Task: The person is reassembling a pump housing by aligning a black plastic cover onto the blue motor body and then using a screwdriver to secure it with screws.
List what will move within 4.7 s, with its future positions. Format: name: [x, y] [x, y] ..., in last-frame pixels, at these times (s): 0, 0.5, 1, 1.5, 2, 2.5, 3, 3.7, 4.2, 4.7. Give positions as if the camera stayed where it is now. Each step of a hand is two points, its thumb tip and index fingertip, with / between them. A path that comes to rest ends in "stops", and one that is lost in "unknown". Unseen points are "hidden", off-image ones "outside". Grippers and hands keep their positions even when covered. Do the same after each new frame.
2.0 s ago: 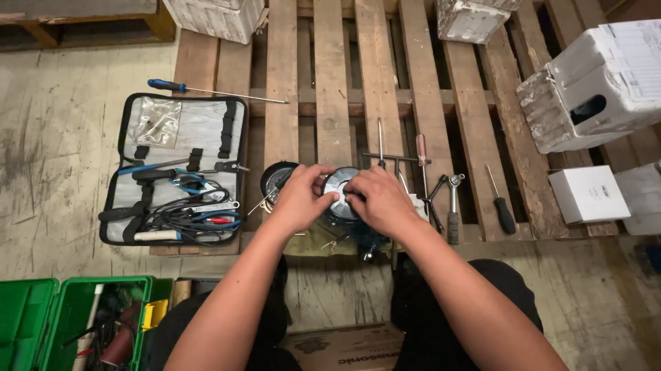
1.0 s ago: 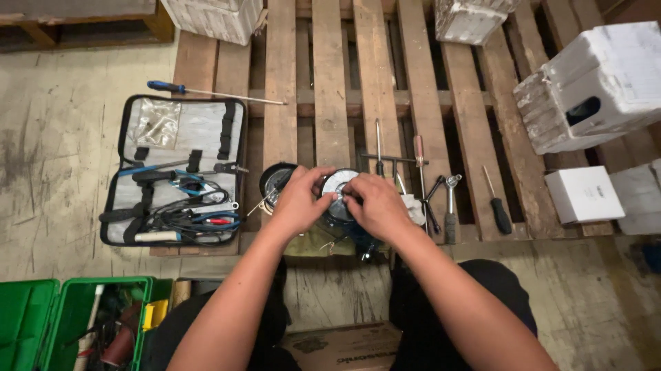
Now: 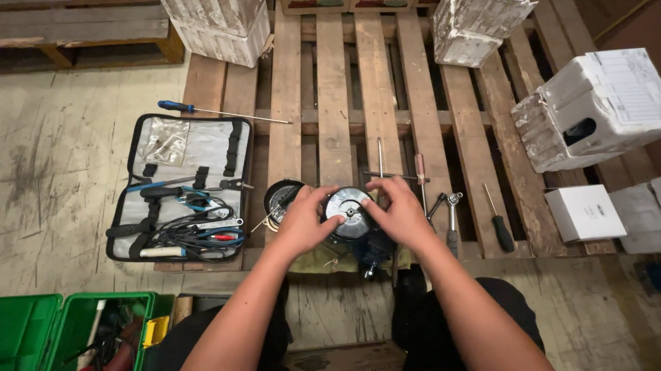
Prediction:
left hand: [342, 222]/[336, 189] [343, 224]/[336, 191] [344, 224]/[336, 191] [347, 225]/[337, 192] [345, 224]/[338, 189] [338, 215]/[336, 189] [340, 215]/[334, 193] [341, 217]/[334, 193] [341, 220]/[332, 189] [335, 228]/[317, 198]
right hand: [365, 206]/[367, 189] [360, 212]/[366, 194] [360, 211]/[367, 195] [361, 210]/[365, 191] [359, 212]/[366, 194] [362, 211]/[366, 192] [362, 214]/[367, 195] [355, 216]/[355, 210] [357, 223]/[357, 209] [357, 226]/[355, 212]

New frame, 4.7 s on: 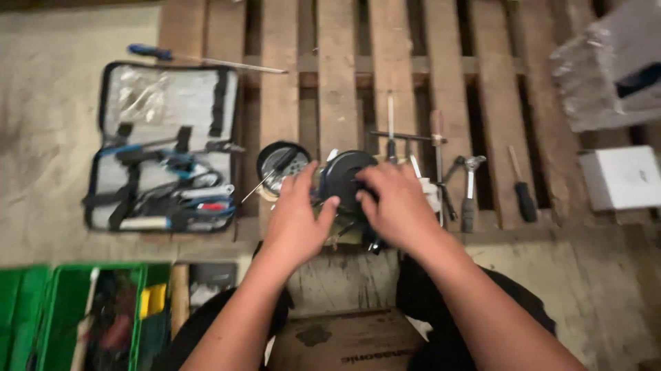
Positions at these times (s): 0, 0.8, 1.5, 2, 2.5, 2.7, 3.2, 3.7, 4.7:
round black plastic cover with fins: [349, 179] [355, 183] [355, 184] [355, 185] [356, 185] [357, 182] [356, 159] [359, 167] [313, 140]
left hand: [335, 200]/[315, 164] [340, 188]/[330, 162] [342, 193]/[337, 166] [340, 184]/[337, 163] [343, 183]/[339, 158] [345, 179]/[342, 155] [326, 142]/[340, 158] [341, 155]/[348, 163] [302, 134]/[304, 137]
right hand: [362, 197]/[360, 180] [361, 191]/[366, 154] [357, 183]/[369, 158] [361, 183]/[369, 157] [367, 182]/[370, 153] [371, 176]/[373, 149] [386, 159]/[381, 141] [386, 153]/[383, 151] [355, 191]/[352, 185]

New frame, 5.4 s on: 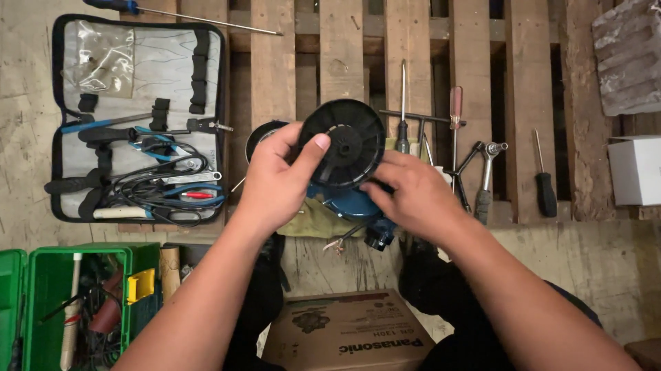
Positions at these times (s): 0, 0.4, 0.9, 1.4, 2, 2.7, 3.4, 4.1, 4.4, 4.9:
round black plastic cover with fins: [343, 143] [351, 152] [356, 159] [311, 126] [320, 133] [343, 151] [348, 149] [375, 166] [376, 170] [379, 173]
left hand: [325, 136]/[331, 145] [331, 141]/[337, 157] [344, 151]/[344, 163] [294, 118]/[300, 129] [300, 128]/[305, 142] [322, 142]/[327, 153] [332, 149]/[334, 143] [371, 186]/[364, 158] [362, 187]/[369, 157] [360, 177]/[359, 143]
right hand: [364, 185]/[368, 181] [383, 168]/[377, 160] [371, 170]/[367, 163] [359, 183]/[358, 177] [353, 179]/[370, 181] [360, 190]/[362, 171] [379, 182]/[375, 170] [434, 162]/[425, 127] [405, 203]/[385, 159] [382, 174]/[374, 163]

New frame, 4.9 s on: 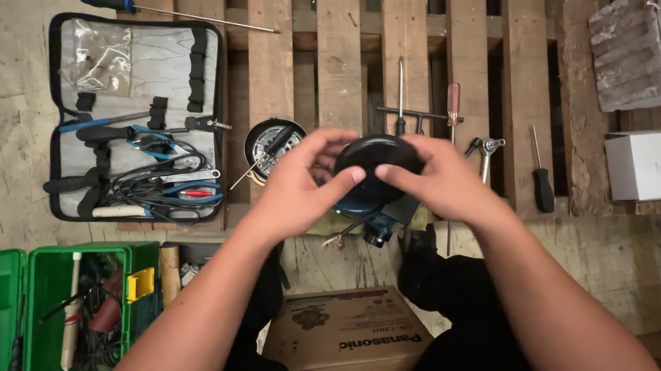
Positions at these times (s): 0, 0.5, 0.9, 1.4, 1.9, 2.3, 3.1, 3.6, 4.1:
round black plastic cover with fins: [377, 170] [362, 178] [360, 176] [360, 177] [360, 177] [359, 176] [358, 178] [357, 178] [364, 179]
left hand: [358, 174]/[357, 140] [346, 182]/[344, 143] [344, 180]/[342, 142] [349, 184]/[344, 140] [350, 183]/[353, 139] [351, 181]/[341, 137] [263, 208]/[258, 209] [261, 206]/[255, 213] [301, 181]/[305, 168]
right hand: [380, 171]/[372, 160] [368, 173]/[377, 151] [367, 170]/[377, 137] [363, 184]/[377, 133] [363, 174]/[371, 134] [359, 182]/[366, 139] [374, 179]/[385, 151] [378, 174]/[387, 150] [478, 144]/[475, 133]

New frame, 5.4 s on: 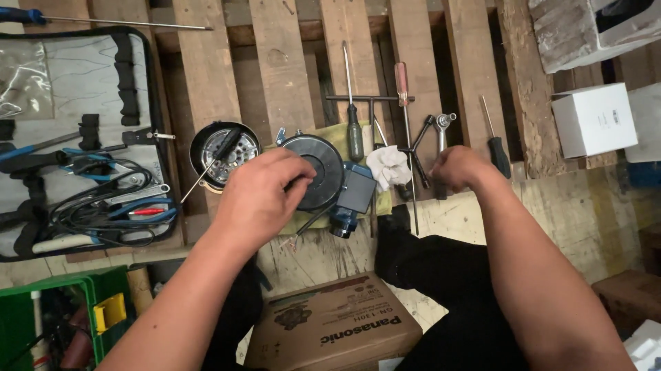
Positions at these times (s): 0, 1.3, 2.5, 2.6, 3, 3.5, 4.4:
black-handled screwdriver: [495, 141] [468, 66] [329, 160] [326, 158] [326, 153] [327, 162] [317, 167]
left hand: [305, 181]/[311, 178] [297, 176]/[312, 133] [292, 182]/[296, 115] [299, 182]/[300, 121] [303, 177]/[312, 127] [310, 212]/[305, 139] [308, 220]/[298, 126]
right hand: [435, 170]/[434, 172] [531, 65]/[548, 0] [344, 171]/[324, 132] [341, 170]/[325, 131] [335, 165]/[323, 126] [296, 174]/[319, 139] [287, 184]/[295, 137]

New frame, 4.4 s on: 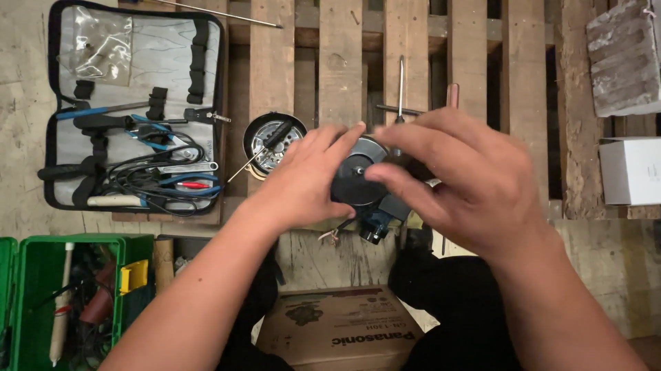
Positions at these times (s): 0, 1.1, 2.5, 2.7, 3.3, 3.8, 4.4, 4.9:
black-handled screwdriver: [401, 163] [388, 167] [390, 169] [410, 161] [403, 170] [399, 167] [391, 174] [406, 164]
left hand: [352, 218]/[362, 127] [367, 178]/[362, 179] [364, 221]/[363, 131] [366, 219]/[362, 130] [363, 219]/[365, 132] [364, 218]/[366, 131] [365, 209]/[368, 140] [362, 217]/[365, 134]
right hand: [367, 174]/[386, 132] [411, 175]/[390, 155] [407, 180]/[386, 145] [403, 157]/[421, 140] [383, 182]/[401, 147] [391, 185]/[407, 144] [382, 190]/[389, 152] [379, 178]/[419, 148]

